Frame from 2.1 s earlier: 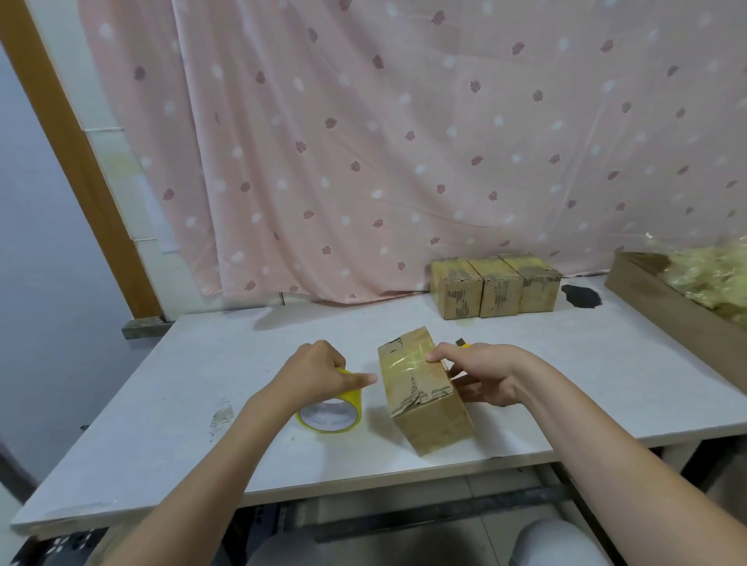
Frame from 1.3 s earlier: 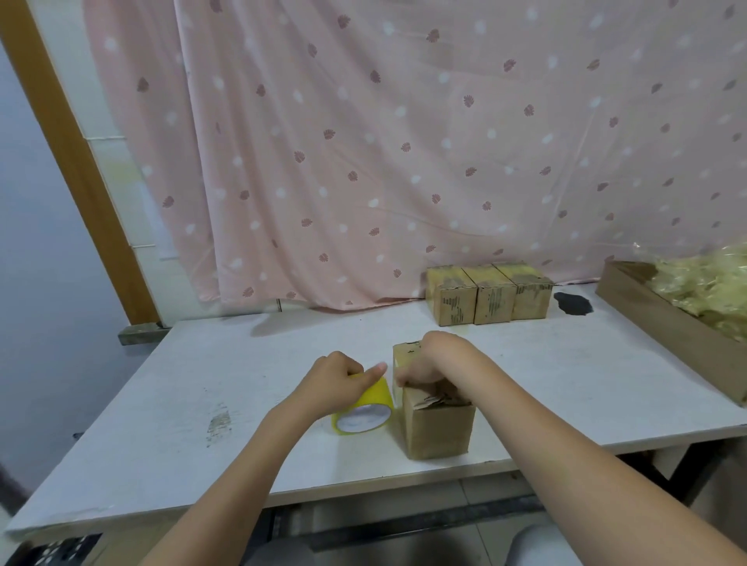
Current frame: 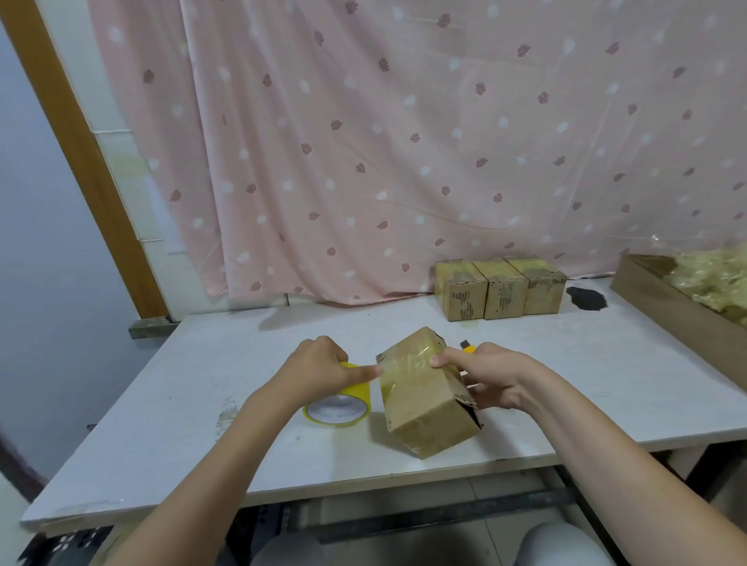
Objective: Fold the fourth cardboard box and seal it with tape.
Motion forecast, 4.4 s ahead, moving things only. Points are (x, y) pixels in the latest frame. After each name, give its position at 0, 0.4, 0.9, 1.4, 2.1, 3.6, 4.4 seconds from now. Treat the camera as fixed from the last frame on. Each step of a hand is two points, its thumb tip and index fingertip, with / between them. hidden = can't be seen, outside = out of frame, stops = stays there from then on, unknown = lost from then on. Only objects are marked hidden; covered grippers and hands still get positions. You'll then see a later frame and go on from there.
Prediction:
small taped cardboard box: (428, 392) (440, 398) (443, 404) (442, 404) (435, 397) (449, 407) (414, 391)
yellow tape roll: (338, 397) (364, 399) (375, 402) (342, 409) (342, 396) (381, 408) (333, 391)
left hand: (382, 367)/(326, 361) (407, 373)/(356, 375) (393, 348)/(353, 369) (378, 379)/(331, 374) (377, 366)/(324, 361) (407, 360)/(367, 377) (365, 361)/(311, 357)
right hand: (426, 366)/(448, 364) (448, 368)/(463, 359) (384, 380)/(419, 371) (394, 382)/(438, 362) (419, 357)/(450, 363) (400, 375)/(443, 365) (404, 369)/(434, 367)

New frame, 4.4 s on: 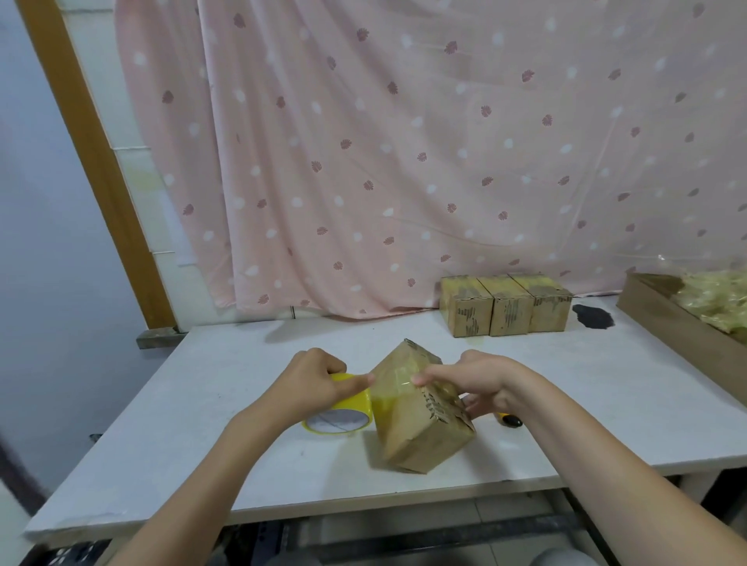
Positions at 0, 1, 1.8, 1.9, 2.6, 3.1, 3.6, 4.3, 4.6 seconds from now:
small taped cardboard box: (419, 407) (415, 394) (441, 424) (440, 424) (425, 401) (435, 407) (450, 417) (445, 416) (429, 413)
yellow tape roll: (338, 406) (341, 414) (370, 421) (369, 420) (347, 399) (337, 420) (367, 418) (353, 424) (354, 424)
left hand: (371, 376)/(318, 371) (372, 385)/(323, 386) (394, 375)/(359, 400) (384, 358)/(363, 400) (372, 365)/(323, 368) (379, 390)/(330, 383) (407, 386)/(354, 390) (385, 392)/(340, 390) (387, 389)/(360, 404)
right hand: (410, 385)/(440, 384) (424, 379)/(433, 388) (392, 379)/(428, 376) (386, 389)/(425, 381) (414, 367)/(446, 363) (437, 378)/(453, 390) (426, 384)/(423, 384) (414, 392)/(406, 366) (457, 343)/(449, 354)

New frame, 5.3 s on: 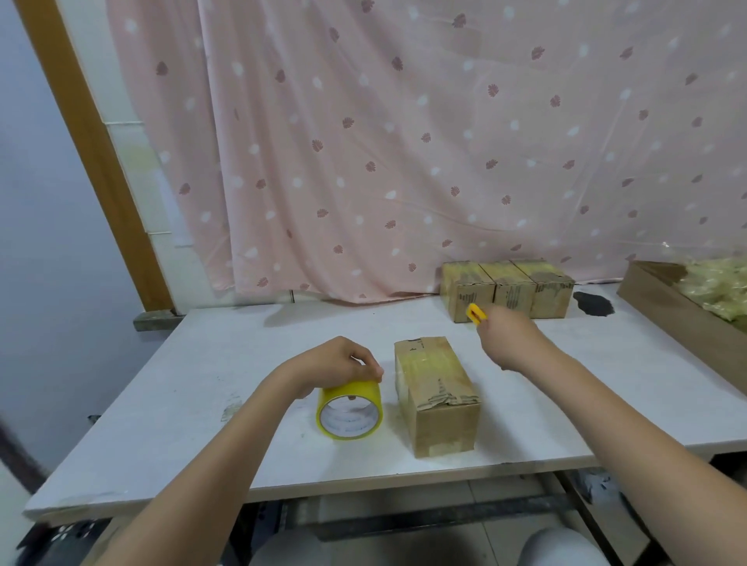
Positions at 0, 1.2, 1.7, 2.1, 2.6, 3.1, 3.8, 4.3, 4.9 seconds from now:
yellow tape roll: (350, 408) (351, 409) (352, 409) (351, 408) (351, 408) (324, 406) (335, 394) (342, 391) (344, 376)
yellow utility knife: (490, 328) (421, 375) (463, 334) (493, 374) (496, 382) (499, 390) stops
left hand: (383, 370)/(381, 379) (376, 368)/(385, 379) (382, 370)/(381, 381) (383, 367)/(380, 379) (382, 367)/(380, 380) (355, 368)/(354, 376) (351, 349)/(352, 361) (348, 363)/(355, 351) (335, 338)/(344, 346)
right hand: (489, 324)/(489, 333) (435, 374)/(427, 372) (454, 313)/(440, 324) (495, 368)/(503, 369) (431, 325)/(432, 310) (395, 372)/(394, 338) (379, 327)/(387, 329) (362, 351)/(363, 342) (343, 354)/(338, 345)

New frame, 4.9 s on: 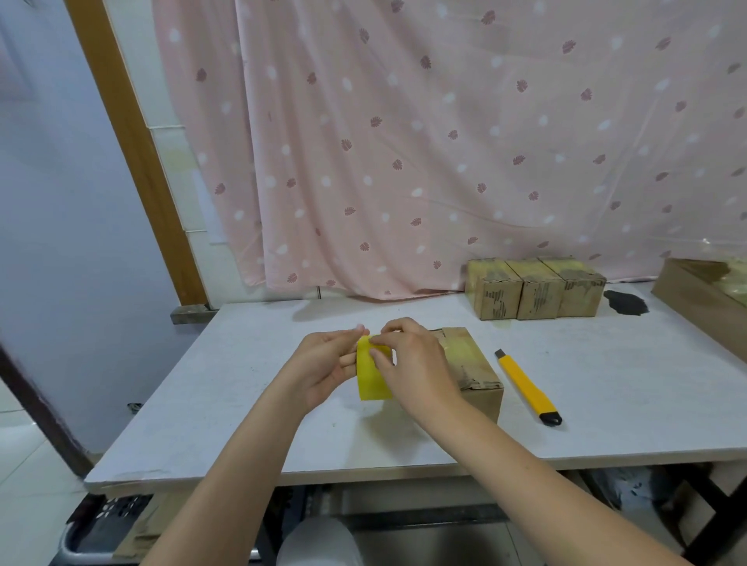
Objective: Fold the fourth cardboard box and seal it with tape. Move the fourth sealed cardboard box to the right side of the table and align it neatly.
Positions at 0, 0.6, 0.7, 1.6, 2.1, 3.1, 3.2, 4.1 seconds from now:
small taped cardboard box: (465, 379) (465, 379) (465, 379) (465, 379) (465, 383) (473, 332) (471, 310) (470, 270)
yellow tape roll: (375, 368) (374, 348) (369, 346) (338, 370) stops
left hand: (366, 330)/(374, 339) (361, 330)/(364, 318) (360, 332)/(360, 316) (366, 377)/(369, 348) (455, 353)/(427, 369) (438, 314)/(431, 328) (438, 296)/(429, 307) (441, 274)/(442, 281)
right hand: (374, 346)/(368, 337) (379, 344)/(372, 332) (388, 337)/(382, 324) (465, 331)/(462, 313) (452, 350)/(469, 364) (458, 307)/(476, 321) (458, 291)/(471, 303) (514, 246)/(511, 253)

